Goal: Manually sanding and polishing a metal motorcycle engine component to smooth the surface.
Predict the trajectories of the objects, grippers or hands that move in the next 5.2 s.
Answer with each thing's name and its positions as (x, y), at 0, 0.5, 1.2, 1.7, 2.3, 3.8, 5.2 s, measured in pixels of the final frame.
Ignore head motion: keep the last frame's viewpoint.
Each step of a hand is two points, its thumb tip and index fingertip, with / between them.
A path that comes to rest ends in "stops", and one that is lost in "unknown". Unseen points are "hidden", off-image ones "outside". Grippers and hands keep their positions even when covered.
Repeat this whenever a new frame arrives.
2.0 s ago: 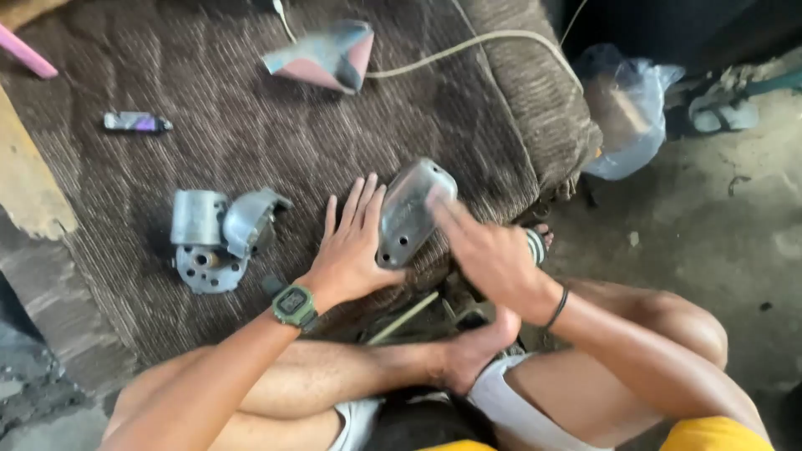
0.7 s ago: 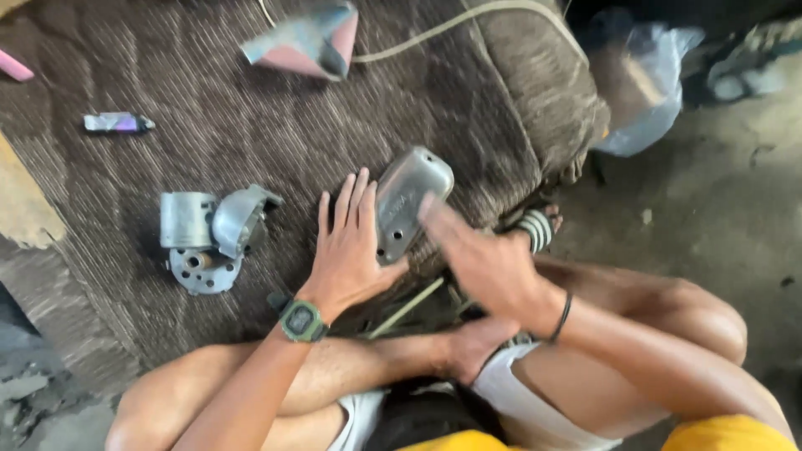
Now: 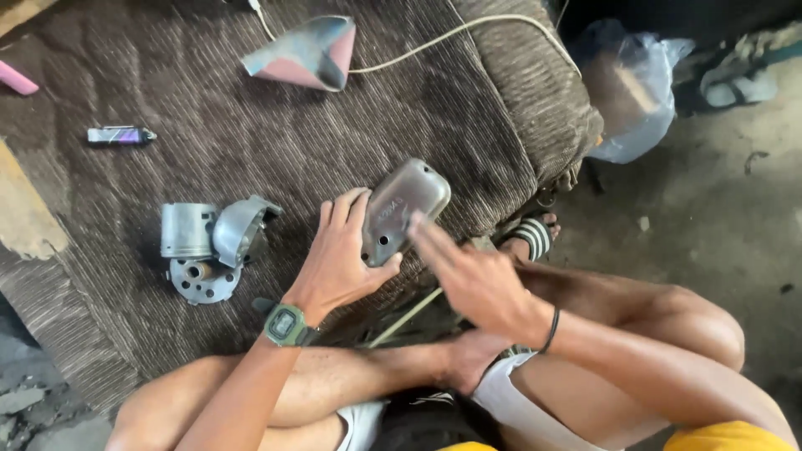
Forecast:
oblong silver metal engine cover: (403, 210) (404, 215) (400, 221) (404, 205) (405, 207) (379, 259) (393, 249)
small pink sandpaper square: (415, 222) (428, 198) (438, 183) (439, 199) (439, 203) (426, 166) (426, 166)
left hand: (400, 260)/(369, 195) (390, 251)/(371, 199) (394, 263)/(376, 199) (415, 229)/(383, 171) (415, 233)/(386, 174) (421, 285)/(399, 243) (421, 259)/(417, 233)
right hand: (456, 261)/(415, 228) (462, 244)/(425, 205) (453, 259)/(444, 182) (438, 276)/(438, 197) (441, 272)/(440, 204) (396, 284)/(382, 256) (430, 238)/(409, 217)

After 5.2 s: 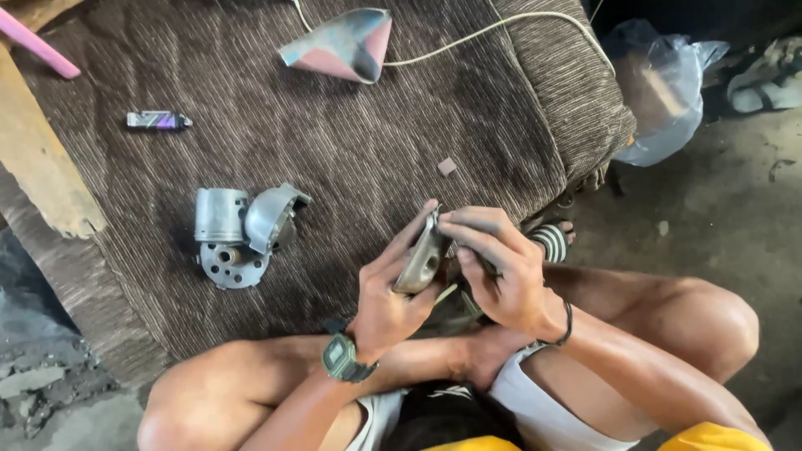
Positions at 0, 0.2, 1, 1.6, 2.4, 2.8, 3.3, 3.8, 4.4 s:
oblong silver metal engine cover: (422, 253) (423, 248) (420, 244) (416, 215) (410, 231) (408, 227) (412, 231) (405, 230) (407, 213)
left hand: (448, 264)/(446, 237) (448, 263)/(444, 235) (444, 259)/(442, 221) (437, 250)/(423, 244) (429, 274)/(425, 245) (416, 273)/(418, 246) (415, 270)/(413, 241) (422, 269)/(417, 238) (409, 259)/(405, 259)
right hand: (462, 244)/(440, 222) (462, 241)/(441, 219) (455, 239)/(433, 229) (441, 242)/(420, 217) (430, 252)/(420, 244) (432, 261)/(409, 253) (425, 277)/(405, 267) (429, 250)/(413, 240) (422, 262)/(393, 245)

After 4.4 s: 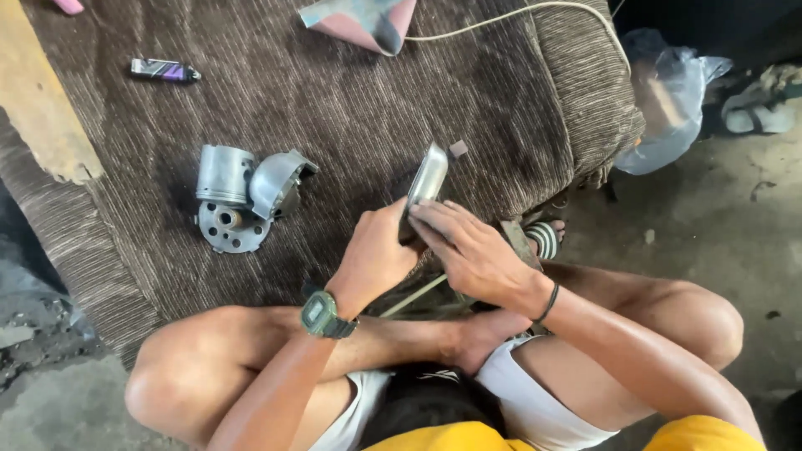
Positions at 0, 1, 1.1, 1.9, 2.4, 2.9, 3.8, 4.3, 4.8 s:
left hand: (422, 236)/(418, 235) (429, 246)/(416, 258) (427, 246)/(413, 255) (423, 246)/(410, 254) (426, 244)/(410, 244) (386, 176)/(383, 195) (382, 188)/(391, 170) (402, 266)/(374, 178) (405, 267)/(375, 181)
right hand: (438, 239)/(409, 219) (461, 220)/(426, 202) (465, 221)/(426, 202) (452, 226)/(411, 218) (451, 236)/(404, 213) (417, 285)/(395, 226) (418, 265)/(410, 210) (417, 264)/(409, 210) (428, 237)/(429, 185)

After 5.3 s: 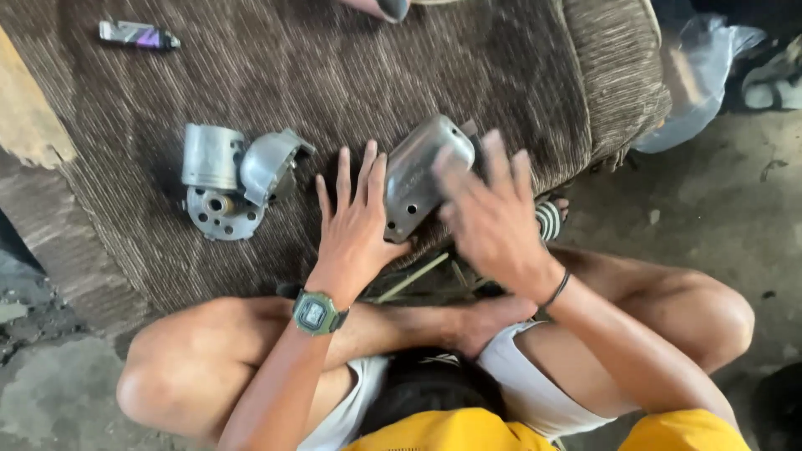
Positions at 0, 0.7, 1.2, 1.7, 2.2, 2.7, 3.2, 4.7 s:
right hand: (446, 205)/(439, 156) (421, 222)/(405, 183) (434, 185)/(428, 144) (419, 209)/(403, 179) (401, 232)/(389, 197) (454, 202)/(446, 152) (464, 204)/(457, 158) (438, 206)/(428, 164)

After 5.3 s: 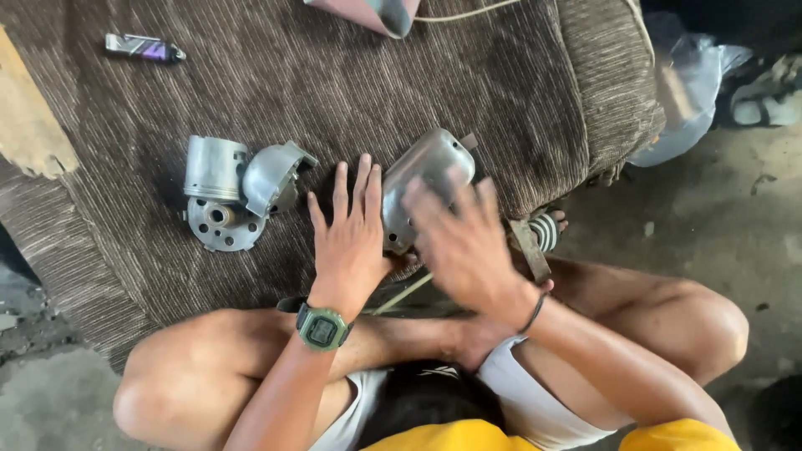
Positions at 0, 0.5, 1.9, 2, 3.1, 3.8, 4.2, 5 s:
left hand: (406, 262)/(374, 169) (406, 261)/(372, 166) (391, 261)/(386, 165) (395, 261)/(385, 161) (385, 257)/(380, 159) (394, 257)/(379, 152) (399, 261)/(379, 154) (405, 262)/(380, 156)
right hand: (422, 232)/(405, 192) (449, 200)/(438, 154) (406, 244)/(387, 202) (409, 261)/(391, 221) (397, 253)/(386, 215) (411, 248)/(387, 209) (403, 241)/(386, 203) (414, 227)/(392, 190)

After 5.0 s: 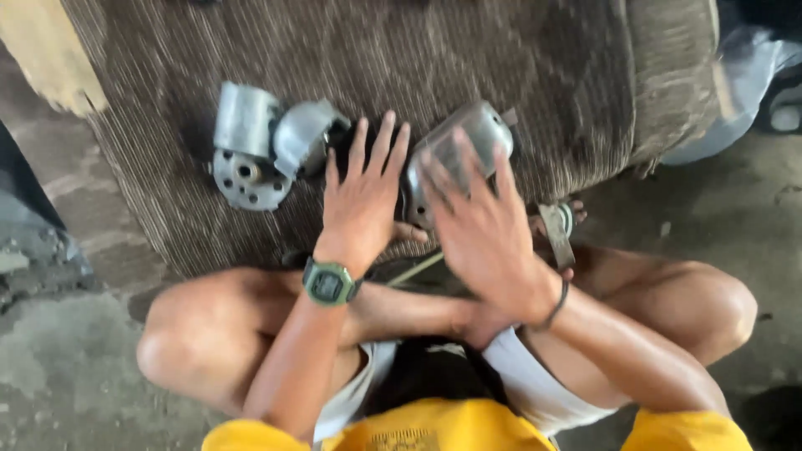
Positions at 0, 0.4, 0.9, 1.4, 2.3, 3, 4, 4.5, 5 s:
left hand: (418, 241)/(405, 129) (419, 241)/(402, 128) (415, 240)/(401, 124) (413, 237)/(402, 122) (419, 236)/(400, 118) (417, 238)/(404, 123) (442, 238)/(397, 127) (451, 243)/(398, 130) (447, 235)/(399, 130)
right hand: (436, 206)/(418, 165) (430, 202)/(411, 161) (423, 201)/(411, 162) (434, 208)/(413, 170) (448, 212)/(428, 176) (450, 201)/(437, 156) (436, 197)/(422, 155) (452, 196)/(439, 151) (451, 198)/(433, 162)

